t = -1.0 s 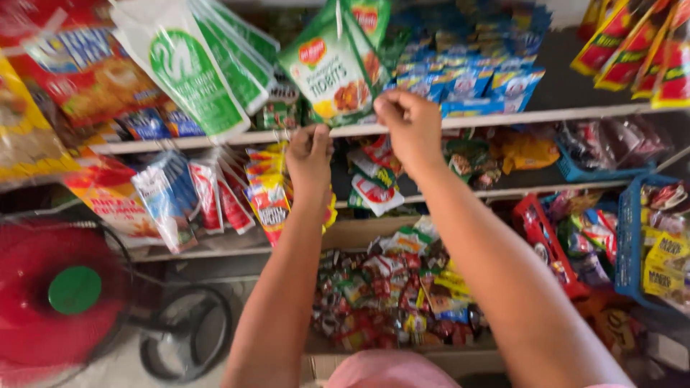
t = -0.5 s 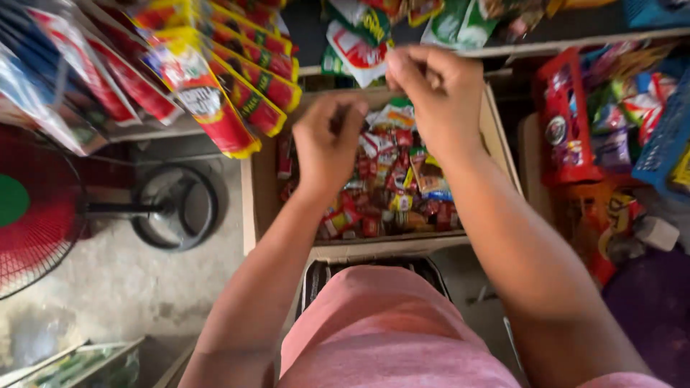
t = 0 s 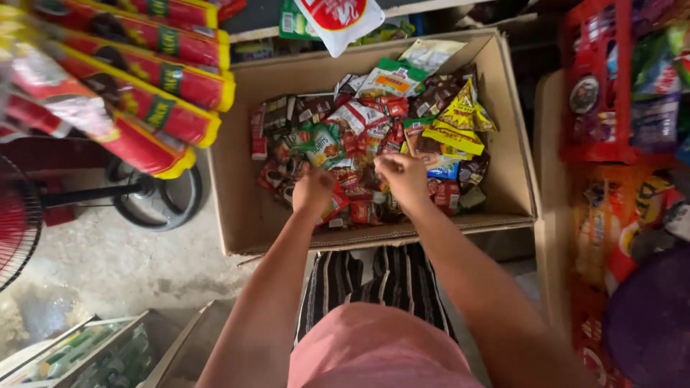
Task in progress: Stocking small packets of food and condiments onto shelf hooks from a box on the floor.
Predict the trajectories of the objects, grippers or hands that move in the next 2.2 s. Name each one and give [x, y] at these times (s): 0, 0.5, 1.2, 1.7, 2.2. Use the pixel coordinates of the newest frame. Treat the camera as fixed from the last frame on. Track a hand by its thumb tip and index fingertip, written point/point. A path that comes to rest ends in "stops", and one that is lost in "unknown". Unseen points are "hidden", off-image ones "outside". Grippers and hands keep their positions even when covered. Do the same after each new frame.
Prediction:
green Del Monte pineapple tidbits pouch: [321, 145] [319, 150] [352, 180] [362, 178] [357, 173]
left hand: [331, 176]/[329, 176] [326, 179]/[327, 156] [337, 192]/[344, 170] [352, 220]/[374, 198] [348, 237]/[360, 222]
right hand: [377, 161]/[376, 159] [361, 193]/[360, 191] [362, 179]/[353, 187] [381, 164]/[364, 169] [380, 146]/[366, 141]

